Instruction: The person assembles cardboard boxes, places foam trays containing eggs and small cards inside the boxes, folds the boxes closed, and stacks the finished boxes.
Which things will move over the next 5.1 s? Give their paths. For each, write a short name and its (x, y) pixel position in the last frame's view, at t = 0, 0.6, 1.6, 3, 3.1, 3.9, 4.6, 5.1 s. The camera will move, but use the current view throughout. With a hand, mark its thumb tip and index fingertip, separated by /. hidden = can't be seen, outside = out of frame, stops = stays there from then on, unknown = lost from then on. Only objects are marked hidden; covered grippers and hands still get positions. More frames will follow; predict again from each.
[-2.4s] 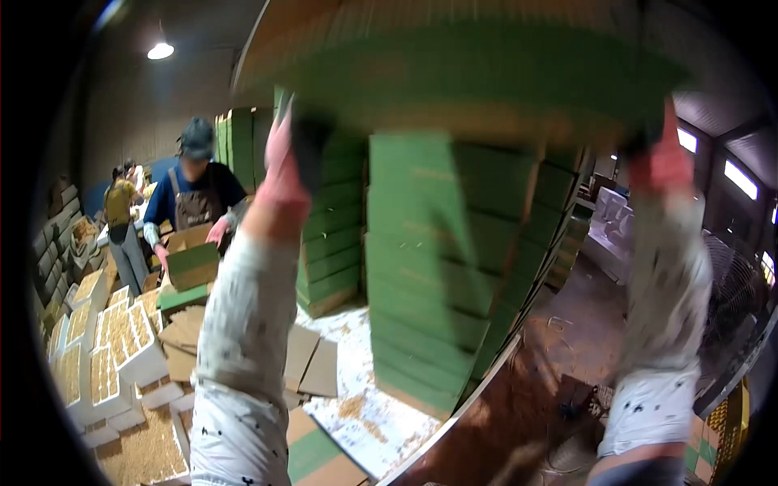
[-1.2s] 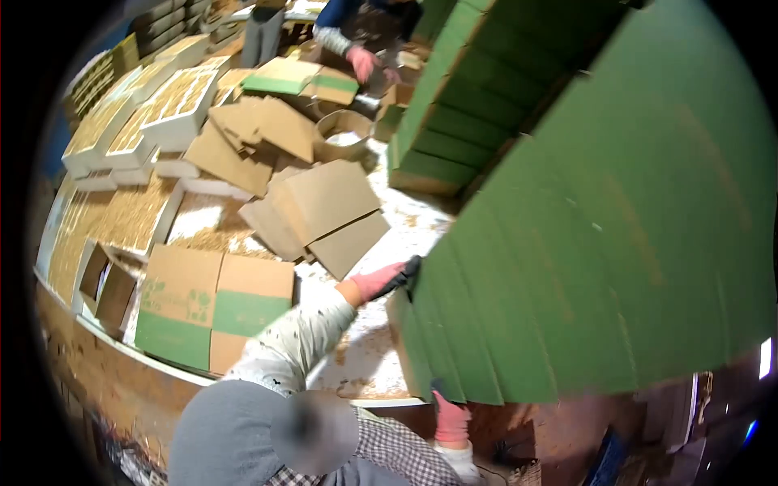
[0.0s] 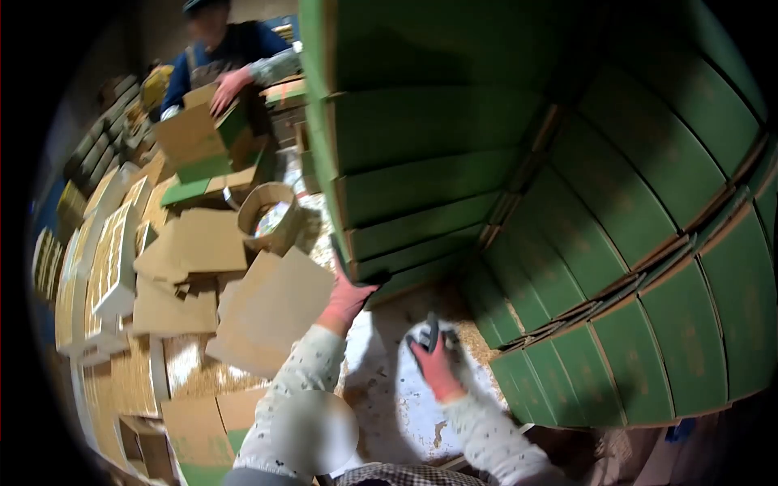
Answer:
green and brown cardboard box: (219, 431) (200, 467) (132, 473) (167, 444) (190, 443) (181, 463) stops
white foam tray filled with husks: (115, 261) (115, 261) (115, 261) (115, 261) (115, 261) (162, 417) (191, 461) (195, 461)
left hand: (384, 282)/(337, 245) (240, 402)/(226, 371) outside/(147, 483) (127, 403)/(135, 396) (117, 343)/(125, 337) (128, 450)/(125, 425) (143, 464)/(128, 442) (136, 447)/(127, 435)
right hand: (408, 345)/(433, 323) (309, 442)/(311, 421) outside/(173, 457) outside/(203, 471) outside/(218, 473) (156, 452)/(156, 414) (213, 471)/(211, 454) (184, 391)/(190, 361)

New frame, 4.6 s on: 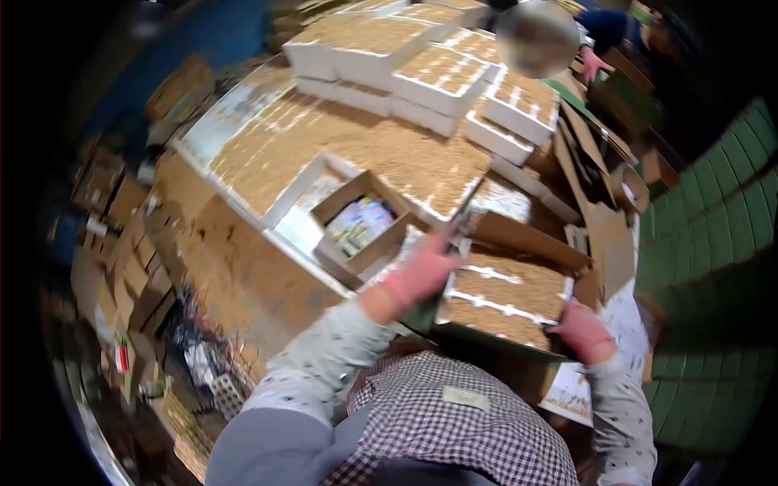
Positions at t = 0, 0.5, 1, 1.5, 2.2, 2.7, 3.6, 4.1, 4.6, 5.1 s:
green and brown cardboard box: (511, 294) (511, 294) (511, 294) (521, 290) (588, 347) (636, 351) stops
green and brown cardboard box: (573, 333) (573, 333) (573, 333) (573, 333) (573, 333) (543, 316) (554, 292) (556, 299) (541, 288) (540, 292)
brown cardboard sheet: hidden (634, 244) (653, 227) (520, 301) (590, 367) (634, 357) stops
left hand: (447, 259)/(455, 222) (345, 215)/(347, 195) (482, 292)/(498, 256) (471, 321)/(488, 270) (553, 319)/(551, 287) (570, 292)/(581, 257) (567, 258)/(554, 244) (538, 232)/(533, 208) (427, 129)/(401, 128) (522, 128)/(512, 108)
right hand: (549, 326)/(559, 310) (618, 260)/(626, 246) (646, 270)/(662, 253) (579, 315)/(586, 301) (607, 396)/(607, 374) (651, 376)/(676, 367) (551, 330)/(562, 288) (621, 298)/(613, 292) (555, 330)/(568, 322) (560, 324)/(571, 318)

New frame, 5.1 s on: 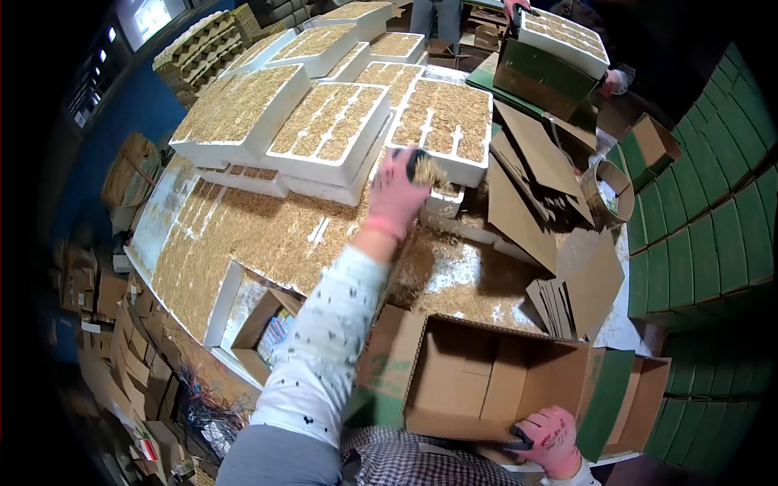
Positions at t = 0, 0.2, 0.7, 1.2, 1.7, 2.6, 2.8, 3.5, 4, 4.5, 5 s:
green and brown cardboard box: (496, 383) (493, 384) (490, 382) (453, 396) (453, 396) (453, 396) (453, 396) (453, 396) (453, 396) (439, 407) (474, 441)
white foam tray filled with husks: (444, 125) (441, 127) (437, 164) (489, 232) (531, 382) (443, 402) (443, 402) (443, 402) hidden hidden hidden
small colorful card: hidden hidden hidden hidden hidden hidden (275, 345) (493, 445) hidden hidden hidden
brown cardboard sheet: (592, 282) (592, 282) (592, 282) (592, 282) (592, 282) (592, 282) (592, 282) (583, 307) (473, 415) (436, 427) (480, 459)
left hand: (435, 185)/(417, 156) (444, 155)/(379, 161) (436, 187)/(400, 196) (381, 322)/(393, 306) (415, 430)/(413, 395) (282, 369)/(265, 341) (279, 351)/(265, 333) (396, 451)/(403, 429) (376, 465)/(391, 453) (348, 432)/(342, 372) (452, 454)/(453, 406)
right hand: (508, 443)/(523, 434) (511, 443)/(522, 435) (510, 446)/(525, 432) (597, 441)/(597, 374) (586, 455)/(597, 432) (486, 440)/(495, 421) (558, 356)/(565, 331) (580, 331)/(617, 298) (428, 465)/(428, 444) (510, 446)/(519, 434) (500, 484)/(550, 444)

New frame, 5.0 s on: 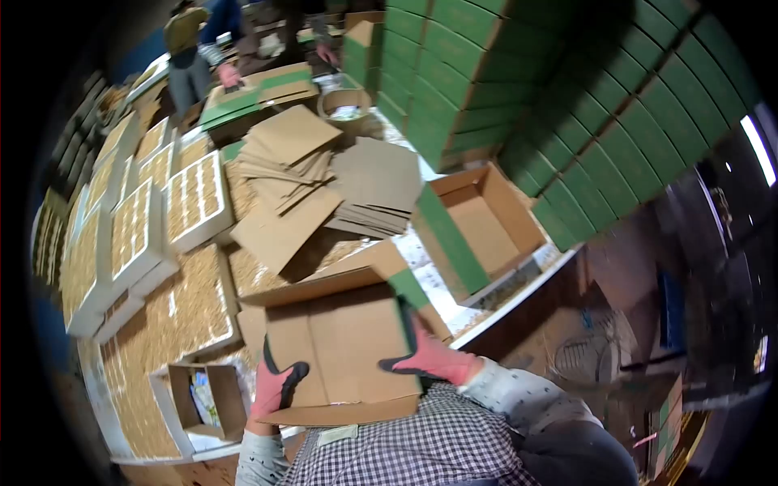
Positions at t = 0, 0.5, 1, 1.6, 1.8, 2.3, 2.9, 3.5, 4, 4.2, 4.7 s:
green and brown cardboard box: (340, 346) (511, 209) (491, 211) stops
green and brown cardboard box: (401, 286) (401, 286) (330, 323) (256, 377) (284, 340) (309, 364) (307, 331) (308, 334) (279, 356) stops
white foam tray filled with husks: (201, 304) (201, 304) (201, 304) (201, 304) (201, 304) (201, 304) (201, 304) (180, 314) (276, 333) (287, 344) (259, 369)
brown cardboard sheet: (346, 352) (536, 208) hidden hidden hidden hidden hidden hidden hidden hidden hidden
small open brown box of cards: (207, 399) (207, 399) (207, 399) (207, 399) (207, 399) (207, 399) (185, 416) stops
left hand: (310, 361)/(289, 328) (420, 186)/(426, 189) (319, 292)/(292, 265) (235, 371)/(200, 344) (261, 353)/(242, 336) (247, 310)/(224, 297) (225, 349)/(214, 358) (181, 369)/(182, 350) (248, 388)/(219, 352) (255, 384)/(217, 363) (170, 412)/(159, 410)
right hand: (391, 361)/(406, 299) (540, 262)/(535, 253) (474, 234)/(489, 172) (306, 318)/(264, 262) (355, 383)/(305, 336) (326, 296)/(323, 271) (382, 349)/(370, 330) (383, 356)/(343, 327) (399, 303)/(386, 292) (393, 326)/(374, 302) (315, 334)/(317, 306)

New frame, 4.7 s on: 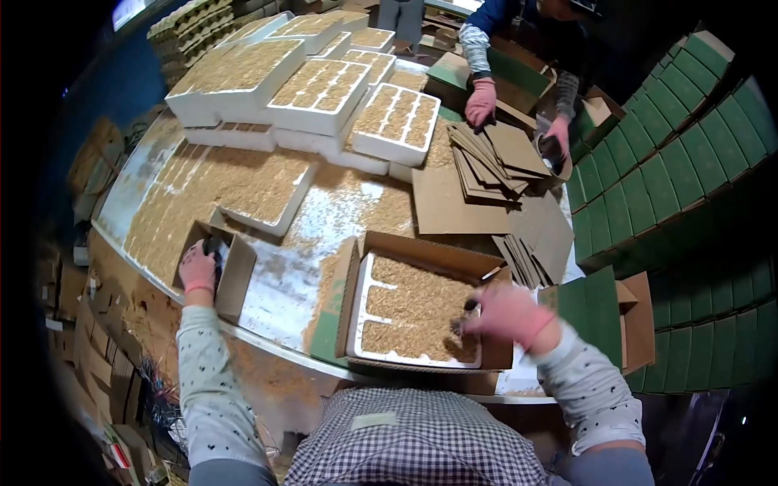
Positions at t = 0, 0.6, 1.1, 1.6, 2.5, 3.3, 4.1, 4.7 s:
green and brown cardboard box: (423, 306) (423, 306) (423, 306) (423, 306) (481, 342) (630, 328) (636, 313) (636, 313)
green and brown cardboard box: (331, 318) (331, 318) (331, 318) (331, 318) (331, 318) (331, 318) (452, 343) (461, 308)
small colorful card: (215, 255) (458, 320) hidden hidden hidden hidden hidden hidden
brown cardboard sheet: (456, 204) (437, 253) (443, 311) (440, 334) hidden hidden hidden hidden
brown cardboard sheet: (543, 231) (543, 231) (543, 231) (532, 141) (437, 332) (601, 321) hidden hidden
left hand: (212, 254)/(201, 241) (391, 291)/(386, 255) (392, 309)/(403, 273) (385, 347)/(380, 299) (449, 337)/(451, 303) (570, 284)/(571, 267) (428, 382)/(443, 367) (435, 271)/(417, 259)
right hand: (470, 320)/(485, 300) (481, 290)/(466, 277) (465, 333)/(469, 328) (570, 262)/(586, 242) (520, 378)/(552, 345) (649, 348)/(654, 348) (521, 293)/(536, 246) (474, 341)/(470, 303)

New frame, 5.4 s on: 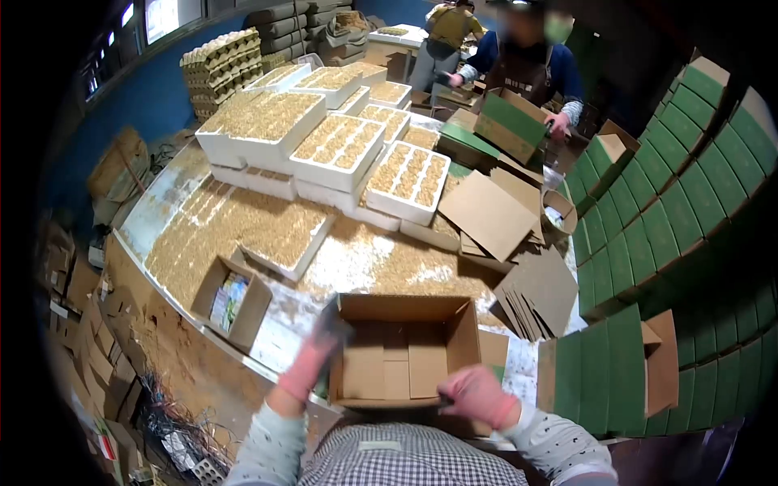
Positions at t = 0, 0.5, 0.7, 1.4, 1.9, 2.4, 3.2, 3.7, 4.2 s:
green and brown cardboard box: (404, 352) (400, 347) (410, 358) (396, 364) (396, 364) (396, 364) (399, 349) (532, 390) (645, 350)
white foam tray filled with husks: (407, 181) (406, 173) (424, 183) (388, 359) (401, 349) (401, 349) hidden hidden hidden
small colorful card: hidden hidden hidden hidden (229, 294) (394, 338) hidden hidden hidden
brown cardboard sheet: (487, 214) (487, 214) (487, 214) (487, 214) (487, 214) (479, 241) (396, 361) (543, 416) (659, 348)
left hand: (339, 332)/(336, 302) (343, 332)/(341, 299) (337, 334)/(335, 301) (329, 318)/(332, 298) (227, 302)/(213, 285) (342, 355)/(345, 322) (345, 368)/(326, 318) (497, 363)/(501, 334) (615, 334)/(616, 313)
right hand: (447, 403)/(445, 384) (417, 181)/(431, 190) (454, 195)/(453, 189) (456, 336)/(440, 315) (503, 245)/(529, 244) (517, 296)/(542, 258) (432, 377)/(433, 368) (583, 442)/(622, 415) (651, 428)/(664, 424)

